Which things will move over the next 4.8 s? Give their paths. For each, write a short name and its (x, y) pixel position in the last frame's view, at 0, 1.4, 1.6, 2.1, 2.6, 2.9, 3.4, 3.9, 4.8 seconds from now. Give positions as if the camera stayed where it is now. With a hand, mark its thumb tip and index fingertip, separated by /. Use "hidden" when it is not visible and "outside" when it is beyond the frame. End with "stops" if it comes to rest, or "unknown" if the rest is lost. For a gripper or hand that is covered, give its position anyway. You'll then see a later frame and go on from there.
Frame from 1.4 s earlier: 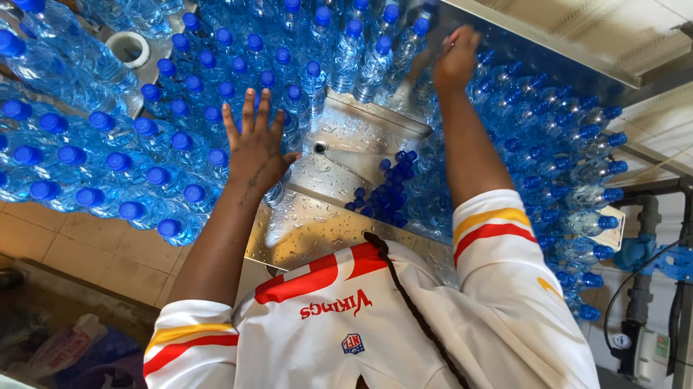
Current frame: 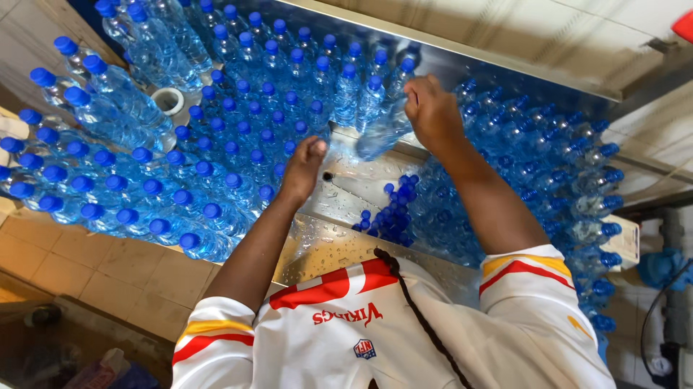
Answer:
clear blue water bottle: (386, 128) (356, 152) (367, 162) (390, 112) stops
left hand: (327, 143)/(318, 136) (306, 146)/(304, 154) (353, 190)/(347, 165) (312, 180)/(286, 142) (312, 182)/(289, 148) (309, 185)/(286, 153) (311, 181)/(287, 151) (305, 186)/(287, 155) (328, 204)/(321, 181)
right hand: (408, 96)/(407, 93) (400, 123)/(400, 147) (398, 135)/(402, 162) (385, 95)/(392, 87) (366, 117)/(422, 126) (354, 116)/(387, 136) (373, 164)/(393, 137) (367, 182)/(369, 172) (532, 308)/(545, 309)

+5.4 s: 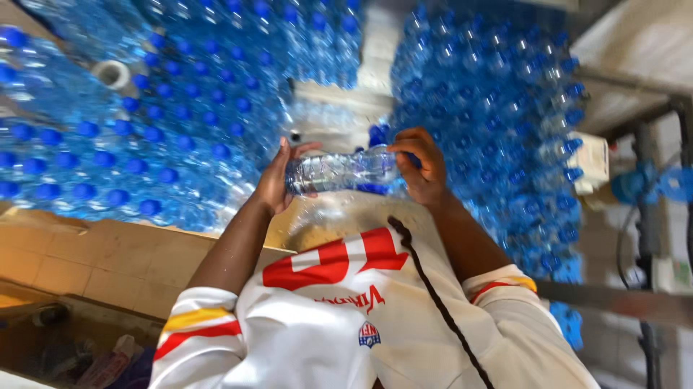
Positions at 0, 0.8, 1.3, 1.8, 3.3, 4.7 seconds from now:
clear blue water bottle: (342, 172) (280, 150) (289, 147) (310, 137) hidden hidden
left hand: (281, 141)/(319, 147) (230, 145)/(242, 155) (245, 129)/(255, 140) (291, 164)/(286, 137) (295, 160)/(287, 125) (281, 119)/(293, 132)
right hand: (397, 158)/(388, 153) (323, 147)/(333, 119) (336, 150)/(340, 133) (342, 110)/(345, 136) (374, 171)/(372, 167) (372, 90)/(366, 96)

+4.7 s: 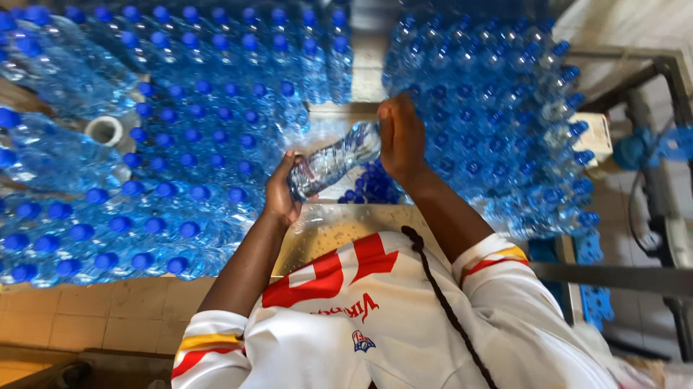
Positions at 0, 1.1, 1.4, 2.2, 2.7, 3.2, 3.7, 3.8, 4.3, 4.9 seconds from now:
clear blue water bottle: (336, 160) (285, 126) (302, 138) (299, 127) (281, 131) (288, 125) stops
clear blue water bottle: hidden hidden hidden hidden hidden hidden hidden hidden (519, 204) (372, 181)
small blue bottle cap: hidden hidden hidden hidden hidden hidden (451, 180) (497, 179) (468, 176) (428, 171)
left hand: (291, 152)/(304, 162) (231, 133)/(240, 140) (259, 144)/(261, 149) (295, 172)/(264, 134) (296, 179)/(272, 152) (294, 178)/(270, 145) (308, 176)/(291, 146) (311, 179)/(299, 149) (334, 190)/(324, 158) (331, 160)/(341, 158)
right hand: (386, 114)/(379, 119) (342, 90)/(337, 77) (346, 86)/(346, 95) (319, 91)/(325, 95) (270, 132)/(277, 102) (336, 205)/(341, 201) (447, 179)/(450, 170) (499, 179)/(497, 170) (533, 185)/(550, 183) (431, 164)/(417, 158)

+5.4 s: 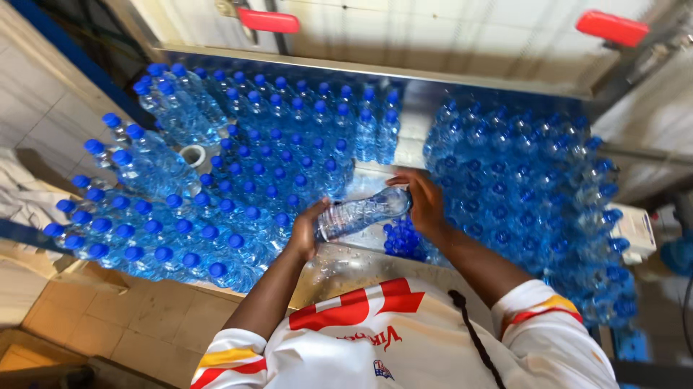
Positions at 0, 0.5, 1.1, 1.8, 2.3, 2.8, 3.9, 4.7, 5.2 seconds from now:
clear blue water bottle: (363, 213) (360, 207) (369, 188) (366, 203) (368, 192) (372, 182) (364, 167) stops
clear blue water bottle: hidden hidden hidden hidden hidden hidden (565, 284) (581, 317) (397, 242)
small blue bottle cap: (408, 198) (409, 188) (409, 178) hidden hidden (389, 159) (366, 150) stops
left hand: (327, 200)/(331, 198) (324, 193)/(334, 208) (329, 190)/(335, 189) (335, 191)/(339, 197) (328, 183)/(335, 193) (328, 208)/(316, 179) (336, 218)/(327, 192) (372, 243)/(373, 215) (354, 203)/(388, 224)
right hand: (412, 179)/(391, 174) (410, 193)/(382, 180) (413, 162)/(401, 169) (407, 197)/(407, 191) (421, 169)/(420, 193) (378, 167)/(382, 161) (386, 222)/(386, 214) (608, 301)/(631, 315) (441, 243)/(447, 246)

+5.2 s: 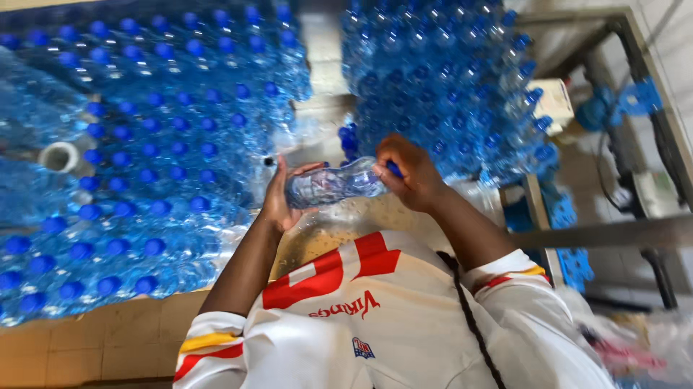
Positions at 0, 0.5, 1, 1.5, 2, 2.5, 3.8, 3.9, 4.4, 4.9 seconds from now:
clear blue water bottle: (336, 184) (271, 162) (276, 160) (273, 161) (262, 156) (249, 161) stops
clear blue water bottle: hidden hidden hidden hidden hidden hidden (381, 168) (381, 168) (302, 176) (294, 177)
left hand: (275, 160)/(320, 168) (197, 165)/(234, 164) (232, 170)/(240, 172) (237, 189)/(235, 183) (264, 184)/(240, 165) (255, 186)/(238, 171) (286, 217)/(279, 203) (289, 216)/(285, 204) (257, 176)/(263, 174) (249, 176)/(260, 185)
right hand: (376, 173)/(382, 175) (323, 135)/(312, 117) (322, 128)/(316, 123) (295, 104)/(314, 115) (252, 139)/(258, 132) (239, 160)/(246, 134) (371, 156)/(373, 147) (373, 161)/(373, 154) (338, 125)/(325, 131) (333, 156)/(323, 144)

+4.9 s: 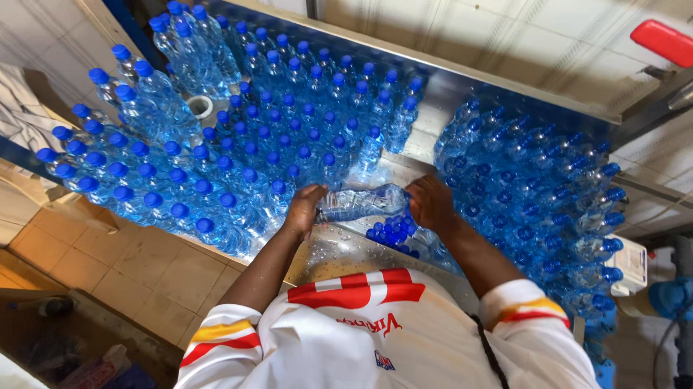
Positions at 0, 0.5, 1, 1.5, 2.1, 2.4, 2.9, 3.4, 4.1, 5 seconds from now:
clear blue water bottle: (363, 203) (357, 198) (356, 183) (316, 196) (320, 191) stops
clear blue water bottle: hidden hidden hidden hidden hidden hidden hidden (437, 210) (338, 223) (306, 257)
left hand: (327, 184)/(330, 196) (317, 183)/(321, 192) (332, 206)/(326, 175) (323, 204)/(317, 180) (348, 207)/(344, 187) (347, 209)/(344, 190) (345, 217)/(343, 197) (342, 225)/(339, 205) (296, 212)/(298, 215) (269, 240)/(276, 240)
right hand: (404, 203)/(400, 189) (400, 191)/(404, 192) (386, 160)/(388, 166) (309, 194)/(314, 168) (375, 246)/(377, 247) (390, 255)/(382, 248) (408, 222)/(405, 227) (434, 195)/(439, 190) (381, 208)/(368, 196) (337, 265)/(353, 253)

